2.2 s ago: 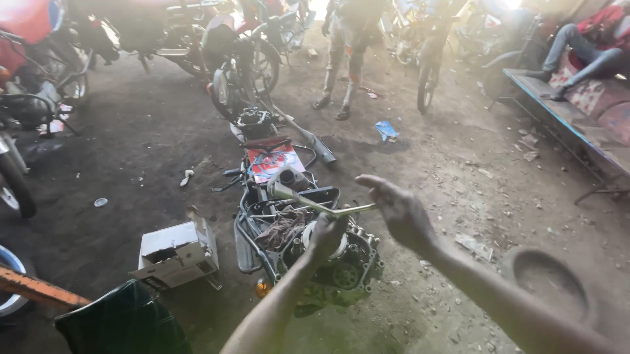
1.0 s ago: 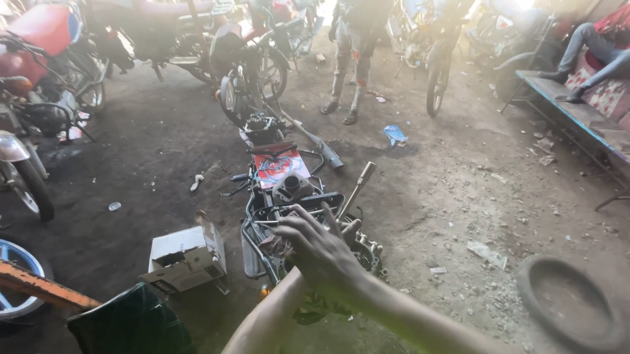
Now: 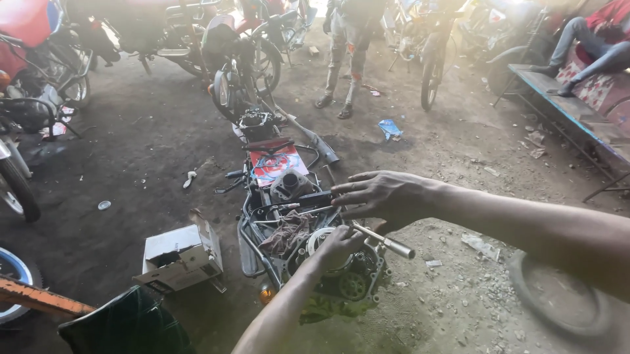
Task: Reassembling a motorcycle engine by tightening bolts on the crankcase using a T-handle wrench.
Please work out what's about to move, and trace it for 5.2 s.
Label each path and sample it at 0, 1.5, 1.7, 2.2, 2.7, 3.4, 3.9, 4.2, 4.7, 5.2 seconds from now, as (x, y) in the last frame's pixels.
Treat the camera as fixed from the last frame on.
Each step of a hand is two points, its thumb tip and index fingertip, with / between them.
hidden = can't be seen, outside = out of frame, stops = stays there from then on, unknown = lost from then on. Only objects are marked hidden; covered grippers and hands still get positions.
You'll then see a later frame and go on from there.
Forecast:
metal T-handle socket wrench: (346, 220) (319, 201) (323, 206) (327, 199) (328, 203) (331, 206) (323, 204) (331, 201) (339, 193) (353, 199)
left hand: (368, 232)/(357, 249) (322, 212)/(334, 200) (342, 199)/(351, 210) (347, 216)/(353, 223) (343, 216)/(342, 230) (345, 216)/(337, 235) (336, 210)/(342, 219) (348, 215)/(342, 232) (354, 197)/(349, 213) (367, 217)/(365, 221)
right hand: (379, 239)/(342, 220) (328, 209)/(321, 208) (334, 221)/(312, 212) (323, 194)/(338, 211) (323, 200)/(338, 211) (342, 204)/(329, 187) (313, 207)/(341, 223) (326, 199)/(343, 202) (347, 197)/(337, 185) (351, 211)/(351, 211)

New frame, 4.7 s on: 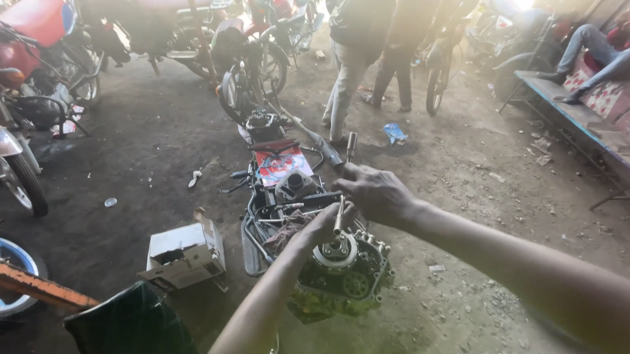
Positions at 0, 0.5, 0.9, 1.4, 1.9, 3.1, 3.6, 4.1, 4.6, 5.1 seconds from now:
metal T-handle socket wrench: (344, 196) (357, 202) (354, 201) (348, 206) (350, 212) (329, 223) (330, 217) (334, 217) (330, 218) (331, 223)
left hand: (358, 200)/(353, 216) (371, 220)/(368, 224) (363, 215)/(365, 227) (349, 231)/(352, 219) (344, 234)/(347, 226) (331, 252)/(329, 250) (332, 253)/(331, 251) (334, 249)/(333, 247) (338, 246)/(335, 250) (339, 251)/(334, 254)
right hand: (352, 199)/(342, 188) (356, 213)/(356, 213) (349, 213)/(353, 214) (344, 220)/(348, 190) (355, 206)/(335, 210) (344, 224)/(328, 220) (339, 218)/(335, 213) (323, 216)/(346, 231) (326, 220)/(342, 227) (355, 248)/(328, 221)

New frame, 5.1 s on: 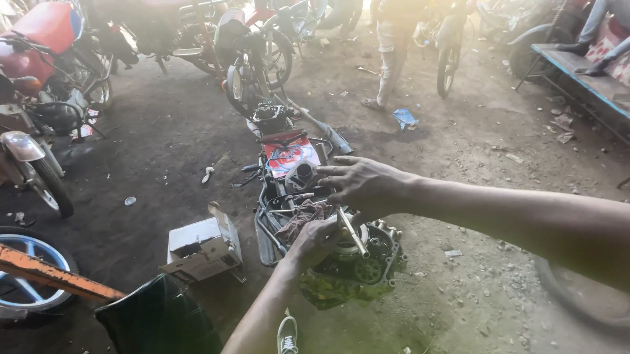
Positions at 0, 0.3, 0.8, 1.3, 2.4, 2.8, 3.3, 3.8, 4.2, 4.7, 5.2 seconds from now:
metal T-handle socket wrench: (338, 205) (340, 203) (346, 199) (326, 168) (326, 200) (333, 201) (329, 200) (328, 196) (321, 185) (329, 190) (336, 190)
left hand: (346, 233)/(342, 235) (345, 231)/(342, 230) (350, 229)/(350, 230) (332, 155)/(338, 156) (323, 210)/(324, 180) (328, 211)/(332, 181) (361, 205)/(336, 208) (353, 205)/(337, 210) (340, 188)/(334, 186) (347, 198)/(342, 189) (347, 199)/(350, 191)
right hand: (362, 228)/(334, 202) (325, 199)/(352, 207) (341, 185)/(339, 181) (339, 242)/(329, 207) (338, 245)/(348, 219) (352, 238)/(354, 219) (326, 256)/(353, 218) (325, 253)/(356, 220) (386, 206)/(390, 189) (388, 192)/(398, 166) (379, 175)/(380, 176)

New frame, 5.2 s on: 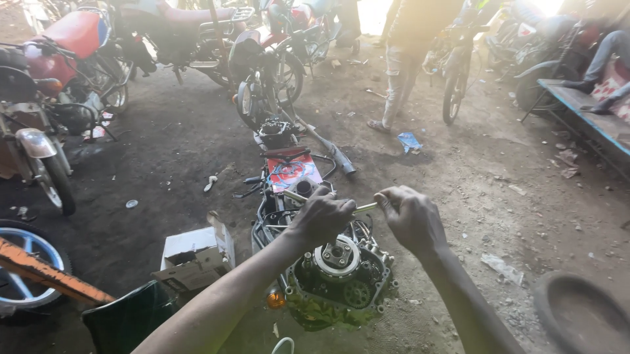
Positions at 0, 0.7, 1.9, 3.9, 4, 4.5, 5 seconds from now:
metal T-handle socket wrench: (335, 210) (339, 212) (324, 225) (342, 202) (348, 209) (352, 201) (358, 196)
left hand: (345, 221)/(348, 213) (344, 226)/(358, 200) (354, 282)/(338, 242) (376, 249)/(342, 221) (375, 250)/(342, 221) (341, 245)/(336, 226) (346, 238)/(339, 233)
right hand: (376, 200)/(378, 201) (340, 249)/(337, 219) (324, 235)/(320, 231) (337, 227)/(329, 228) (343, 232)/(328, 242) (336, 183)/(334, 180) (360, 215)/(359, 197)

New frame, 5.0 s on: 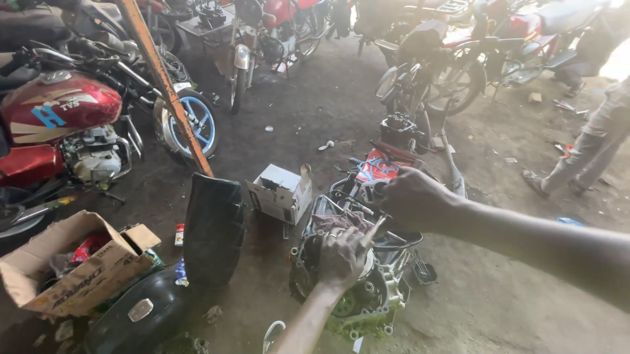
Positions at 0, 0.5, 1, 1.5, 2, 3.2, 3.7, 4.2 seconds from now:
metal T-handle socket wrench: (388, 212) (373, 217) (388, 212) (376, 214) (382, 214) (367, 215) (378, 220) (377, 216)
right hand: (375, 230)/(390, 214) (393, 228)/(360, 206) (385, 212)/(395, 218) (374, 227)/(388, 217) (371, 207)/(395, 223) (364, 219)/(389, 232) (385, 222)/(359, 217) (360, 230)/(372, 225)

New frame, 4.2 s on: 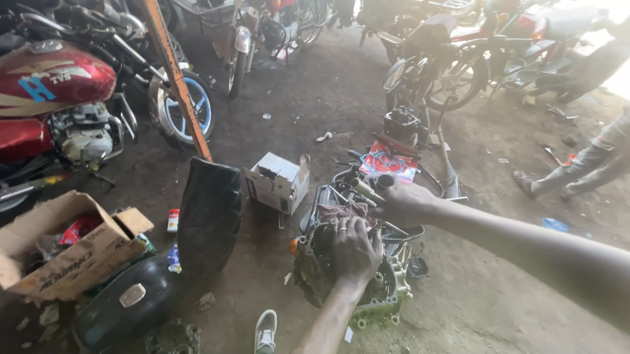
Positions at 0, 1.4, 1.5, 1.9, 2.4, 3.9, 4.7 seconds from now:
metal T-handle socket wrench: (392, 207) (390, 212) (392, 211) (393, 210) (388, 212) (400, 226) (394, 224)
left hand: (381, 239)/(367, 230) (384, 273)/(369, 216) (385, 273)/(370, 216) (391, 269)/(368, 214) (389, 269)/(371, 221) (383, 252)/(379, 242) (383, 250)/(379, 250)
right hand: (374, 221)/(385, 217) (382, 223)/(381, 228) (384, 222)/(384, 227) (381, 212)/(385, 208) (379, 229)/(378, 233) (381, 222)/(376, 221) (453, 220)/(437, 211)

